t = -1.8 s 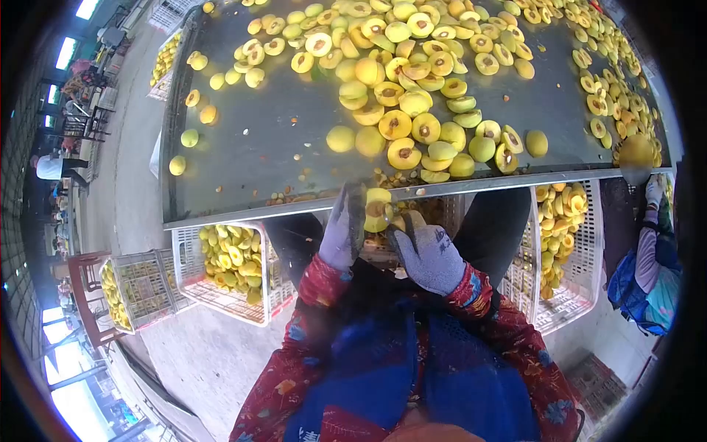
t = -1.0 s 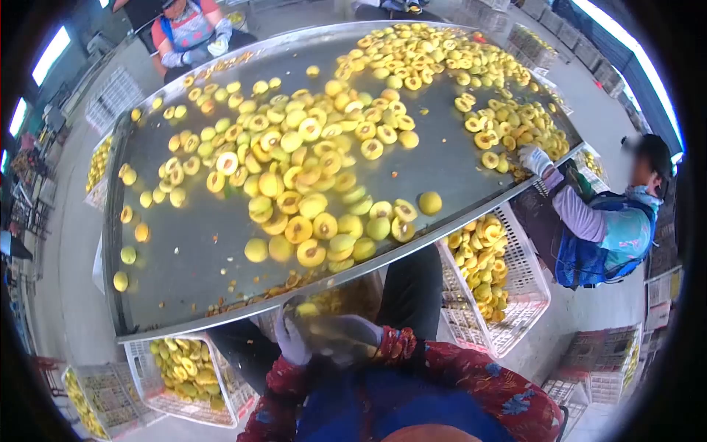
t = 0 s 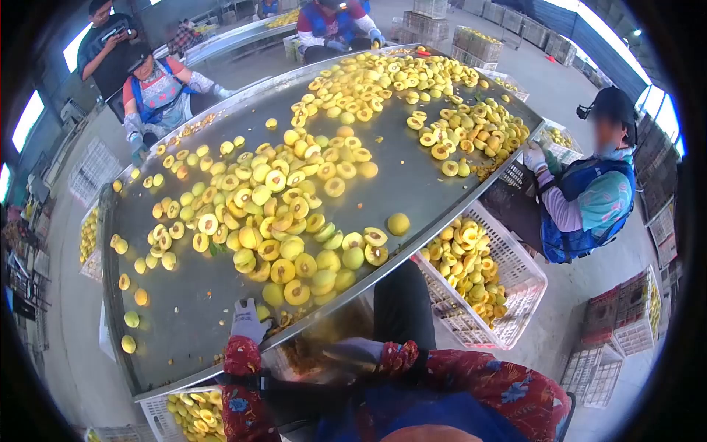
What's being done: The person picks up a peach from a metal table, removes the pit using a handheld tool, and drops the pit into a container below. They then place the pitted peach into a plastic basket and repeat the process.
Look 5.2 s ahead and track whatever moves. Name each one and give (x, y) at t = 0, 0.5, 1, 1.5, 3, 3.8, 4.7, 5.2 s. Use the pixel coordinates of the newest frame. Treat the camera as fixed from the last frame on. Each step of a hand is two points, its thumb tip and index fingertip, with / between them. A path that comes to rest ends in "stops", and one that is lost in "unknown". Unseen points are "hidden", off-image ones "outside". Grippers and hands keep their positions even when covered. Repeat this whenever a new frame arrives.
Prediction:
wooden-handled pitting tool: (340, 355) (324, 329) (316, 335) (315, 336) (344, 353) (309, 324) (309, 340) (317, 337)
yellow peach half: (261, 313) (275, 326) (281, 332) (286, 335) hidden hidden hidden hidden
yellow peach half: (258, 271) (258, 271) (258, 271) (258, 271) (266, 270) (264, 318) (289, 327) (293, 327)
left hand: (269, 322)/(252, 303) (251, 323)/(270, 312) (261, 332)/(275, 321) (280, 333)/(281, 322) (261, 268)/(255, 266) (264, 324)/(252, 307) (281, 339)/(269, 325) (279, 342)/(275, 330)
right hand: (335, 354)/(319, 359) (327, 350)/(315, 334) (314, 357)/(310, 335) (317, 358)/(307, 346) (330, 344)/(339, 357) (309, 345)/(304, 326) (308, 351)/(304, 342) (321, 354)/(309, 341)

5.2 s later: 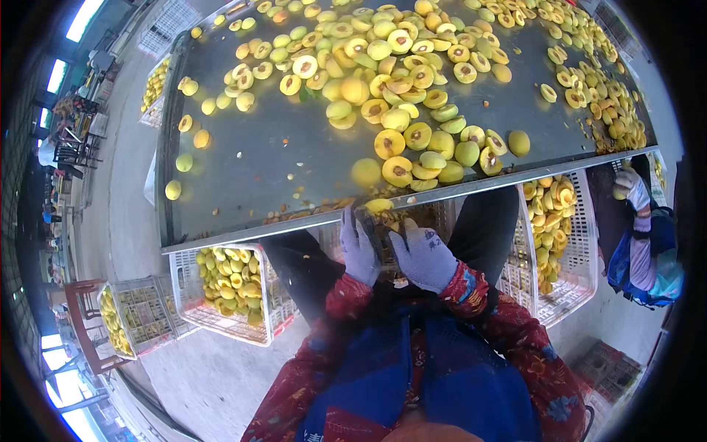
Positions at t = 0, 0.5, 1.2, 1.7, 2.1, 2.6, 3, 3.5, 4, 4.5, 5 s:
wooden-handled pitting tool: (405, 229) (410, 245) (430, 231) (429, 231) (418, 242) (409, 241) (413, 246) (416, 238) (423, 230) (404, 242) (411, 260)
yellow peach half: (379, 207) (390, 212) (372, 211) (388, 219) (390, 215) (392, 212) (316, 206) hidden hidden hidden hidden
yellow peach half: (366, 172) (366, 172) (366, 172) (366, 172) (366, 172) (366, 172) (366, 172) (366, 172) (363, 199) (383, 221) (393, 224)
left hand: (356, 219)/(355, 203) (392, 227)/(377, 197) (368, 221)/(363, 194) (375, 220)/(377, 203) (375, 218)/(374, 201) (377, 209)/(376, 191) (299, 213)/(296, 201) (341, 189)/(327, 161) (342, 184)/(360, 175) (356, 223)/(357, 207) (376, 223)/(376, 210)
right hand: (402, 250)/(395, 230) (407, 225)/(396, 245) (427, 249)/(433, 221) (419, 249)/(429, 225) (414, 260)/(408, 245) (409, 262)/(399, 242) (410, 246)/(404, 244) (422, 250)/(415, 240) (421, 252)/(419, 234) (396, 260)/(397, 246) (401, 242)/(396, 258)

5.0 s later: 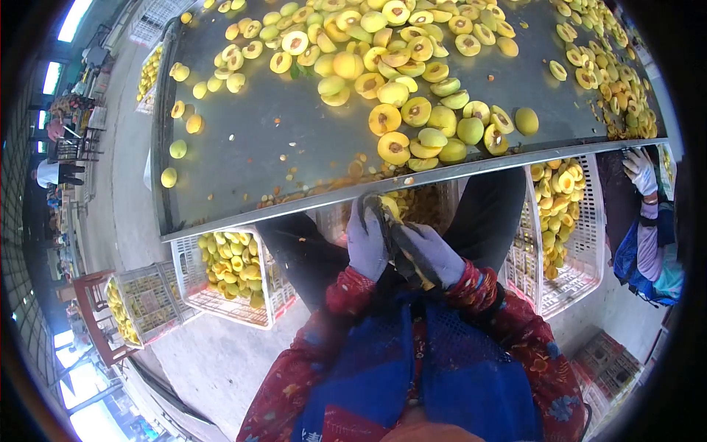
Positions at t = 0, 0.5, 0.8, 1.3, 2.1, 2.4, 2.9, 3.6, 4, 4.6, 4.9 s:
wooden-handled pitting tool: (407, 248) (409, 240) (407, 239) (423, 228) (422, 211) (413, 223) (411, 239) (432, 237) (428, 203) (412, 216) (406, 238)
yellow peach half: (388, 208) (388, 206) (390, 209) (230, 239) hidden hidden hidden hidden hidden hidden hidden
yellow peach half: (394, 148) (394, 148) (394, 148) (394, 148) (391, 194) (393, 199) (394, 205) hidden hidden hidden hidden
yellow peach half: (384, 119) (384, 119) (384, 119) (384, 119) (384, 119) (384, 119) (384, 119) (397, 122) (385, 155) (390, 196) (393, 196)
left hand: (369, 207)/(370, 192) (380, 210)/(379, 194) (365, 213)/(381, 201) (254, 227)/(227, 221) (377, 194)/(384, 175) (366, 199)/(368, 184) (361, 204)/(379, 190) (395, 130)/(383, 102) (386, 155)/(386, 142) (388, 204)/(379, 180) (381, 201)/(370, 178)
right hand: (396, 229)/(390, 245) (410, 223)/(404, 244) (409, 220)/(401, 245) (425, 210)/(413, 229) (412, 232)/(421, 208) (402, 245)/(402, 225) (416, 223)/(404, 246) (433, 220)/(424, 240) (424, 227)/(420, 212) (398, 240)/(406, 211) (399, 239)/(396, 225)

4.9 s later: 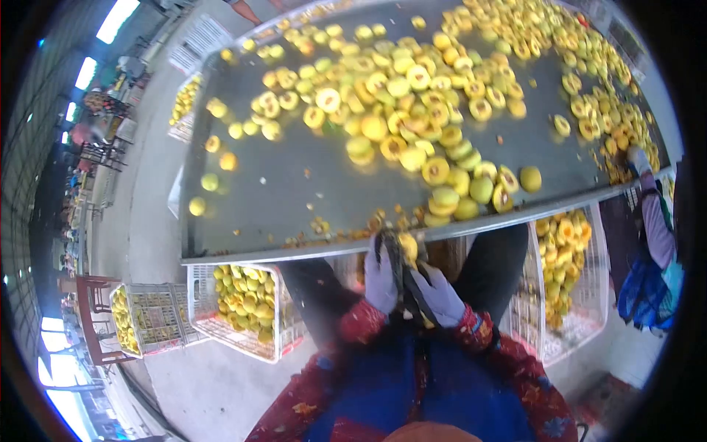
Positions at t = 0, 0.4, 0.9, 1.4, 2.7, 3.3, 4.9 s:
wooden-handled pitting tool: (415, 284) (420, 294) (413, 279) (413, 269) (428, 252) (423, 238) hidden
yellow peach half: (407, 248) (415, 257) (404, 262) (293, 295) hidden hidden hidden
yellow peach half: (358, 146) (358, 146) (358, 146) (358, 146) (370, 218) (385, 227) hidden
yellow peach half: (362, 156) (362, 156) (362, 156) (362, 156) (365, 196) stops
left hand: (396, 251)/(388, 231) (401, 255)/(397, 238) (395, 254)/(396, 246) (290, 289)/(273, 280) (374, 241)/(357, 199) (358, 215)/(384, 212) unknown
right hand: (409, 285)/(407, 273) (416, 278)/(408, 292) (404, 295)/(414, 285) (402, 281)/(409, 270) (420, 262)/(416, 248) (421, 267)/(424, 239) unknown

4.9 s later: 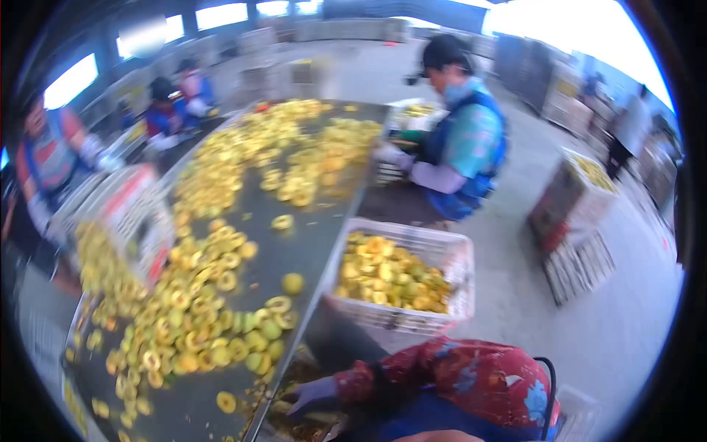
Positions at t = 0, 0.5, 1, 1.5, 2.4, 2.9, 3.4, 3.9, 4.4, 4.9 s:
wooden-handled pitting tool: hidden hidden hidden outside (325, 412) (308, 431) (304, 431) outside (307, 418) (324, 410)
yellow peach half: (225, 402) (225, 402) (225, 402) (225, 402) (236, 427) outside (289, 435) (284, 439) hidden hidden
yellow peach half: (220, 355) (220, 355) (220, 355) (220, 355) (220, 355) (220, 355) (220, 355) (220, 355) (220, 355) (226, 383)

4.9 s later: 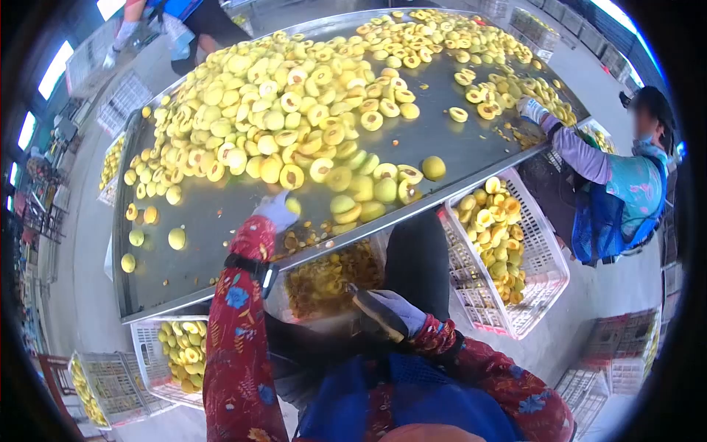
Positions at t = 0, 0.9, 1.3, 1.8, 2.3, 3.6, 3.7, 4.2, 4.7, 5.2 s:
wooden-handled pitting tool: (370, 306) (333, 305) (331, 313) (338, 338) (312, 326) (311, 259) (313, 267) (308, 278) (309, 286) (300, 283)
yellow peach half: (291, 207) (308, 299) (300, 300) (290, 301) (280, 302) hidden hidden hidden hidden hidden
orange-yellow peach half: (271, 169) (271, 169) (271, 169) (271, 169) (271, 169) (283, 259) (288, 265) (292, 268) (295, 265) (285, 263)
left hand: (298, 215)/(283, 192) (293, 303)/(292, 283) (296, 297)/(290, 290) (305, 319)/(292, 301) (266, 303)/(263, 293) (254, 243)/(282, 238) (253, 253)/(282, 246) (265, 270)/(276, 262) (296, 276)/(282, 250) (267, 265)/(278, 253)
right hand: (364, 302)/(360, 309) (324, 324)/(333, 302) (330, 328)/(328, 311) (334, 318)/(331, 343) (309, 304)/(313, 340) (305, 280)/(312, 248) (307, 290)/(312, 258) (305, 302)/(304, 284) (306, 267)/(301, 293) (300, 269)/(302, 295)

